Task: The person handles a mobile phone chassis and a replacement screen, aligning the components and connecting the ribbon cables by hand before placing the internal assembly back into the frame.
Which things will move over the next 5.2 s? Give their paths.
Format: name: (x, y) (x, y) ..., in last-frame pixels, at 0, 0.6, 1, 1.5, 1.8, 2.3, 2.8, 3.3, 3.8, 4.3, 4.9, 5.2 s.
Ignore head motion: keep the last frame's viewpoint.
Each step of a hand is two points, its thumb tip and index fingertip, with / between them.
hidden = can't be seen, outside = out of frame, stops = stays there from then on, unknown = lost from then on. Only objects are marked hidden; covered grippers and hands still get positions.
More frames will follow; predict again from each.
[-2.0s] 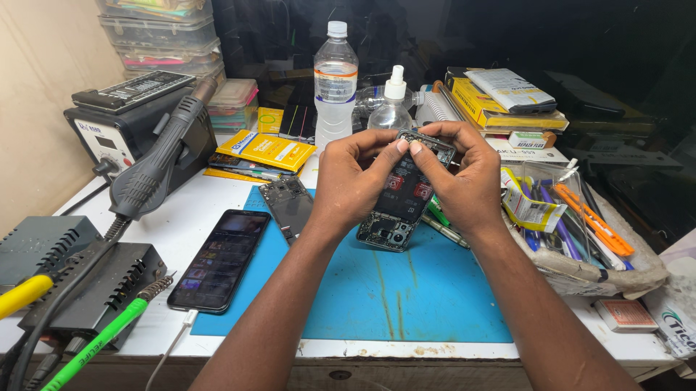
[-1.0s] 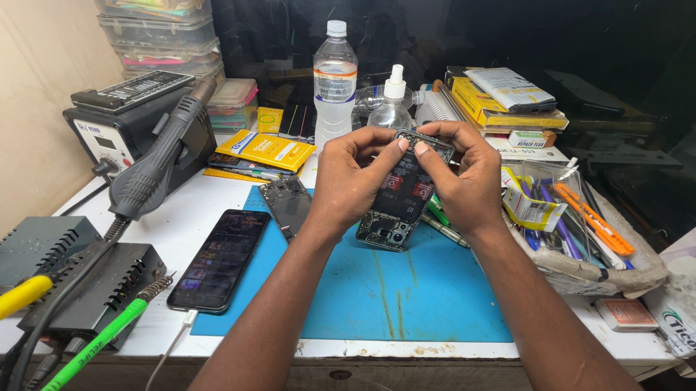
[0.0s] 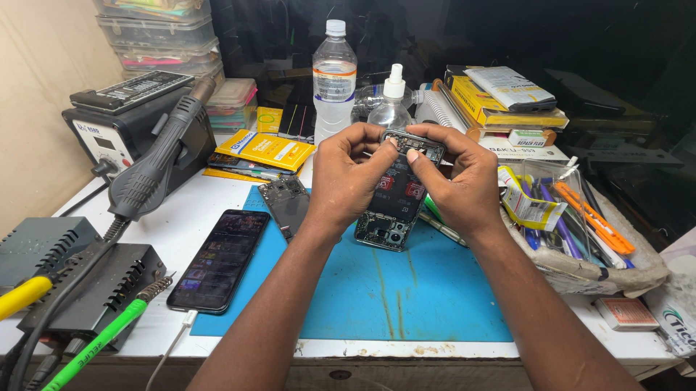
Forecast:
left hand: (396, 144)/(395, 142) (396, 144)/(397, 142) (395, 144)/(395, 144) (394, 144)/(397, 143) (392, 142)/(396, 138) (394, 147)/(397, 138) (394, 147)/(397, 140) (394, 146)/(397, 139) (374, 132)/(395, 134) (377, 130)/(394, 141) (376, 127)/(393, 145) (394, 144)/(393, 164)
right hand: (412, 157)/(409, 132) (413, 157)/(410, 131) (411, 158)/(409, 132) (412, 156)/(409, 132) (411, 157)/(408, 131) (409, 158)/(407, 133) (410, 159)/(407, 133) (408, 159)/(406, 133) (412, 154)/(408, 129) (410, 154)/(409, 126) (408, 151)/(413, 133) (420, 141)/(424, 126)

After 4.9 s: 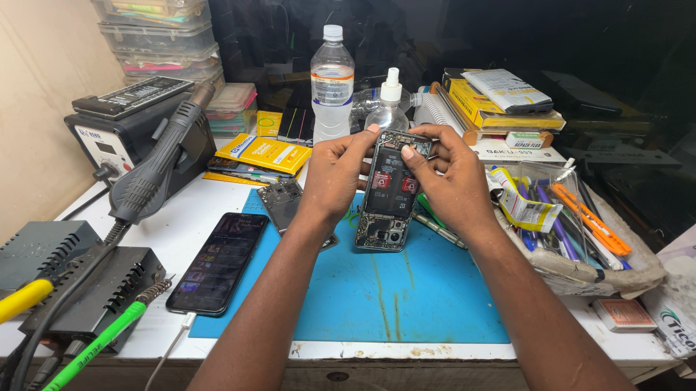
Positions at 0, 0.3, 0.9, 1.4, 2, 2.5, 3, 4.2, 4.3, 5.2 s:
open phone chassis with battery: (393, 191) (395, 187) (380, 134) (368, 154) (363, 167) (360, 167) (361, 165) (391, 135) (381, 145) (235, 283)
left hand: (373, 129)/(390, 147) (391, 146)/(390, 166) (357, 138)/(333, 122) (368, 133)/(370, 123) (379, 145)/(376, 140) (373, 142)/(369, 137) (371, 143)/(366, 136) (370, 120)/(376, 130) (378, 125)/(384, 130) (206, 265)/(236, 279)
right hand: (405, 153)/(409, 135) (416, 143)/(420, 128) (421, 141)/(435, 119) (373, 193)/(371, 172) (365, 207)/(364, 185) (369, 200)/(369, 180) (372, 193)/(372, 185) (410, 143)/(394, 145) (402, 148)/(386, 152) (309, 235)/(309, 223)

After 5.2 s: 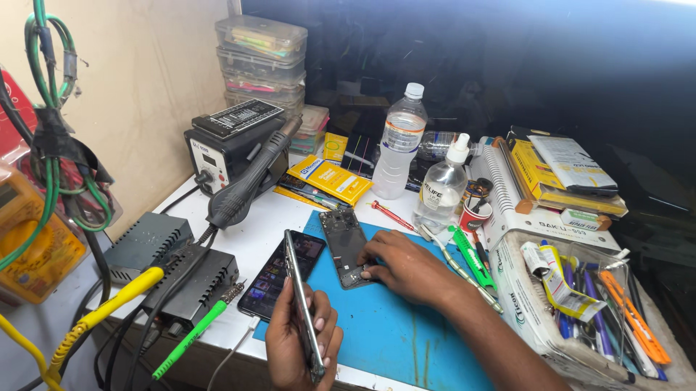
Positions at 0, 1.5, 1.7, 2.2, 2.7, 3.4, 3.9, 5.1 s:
open phone chassis with battery: (303, 306) (312, 306) (311, 307) (311, 306) (310, 307) (314, 308) (333, 263) (374, 201)
small black plastic phone part: hidden (385, 235) (373, 241) (370, 239) (368, 234) (372, 245) (415, 224) hidden
left hand: (283, 286)/(305, 304) (289, 280)/(312, 295) (290, 279)/(312, 297) (289, 283)/(311, 298) (287, 281)/(311, 302) (292, 280)/(314, 295) (304, 229)/(356, 247) (350, 174)/(415, 192)
right hand: (364, 277)/(365, 265) (376, 242)/(374, 218) (375, 242)/(370, 233) (369, 234)/(358, 226) (373, 232)/(354, 228) (355, 249)/(361, 243) (406, 226)/(405, 221) (394, 247)/(392, 240)

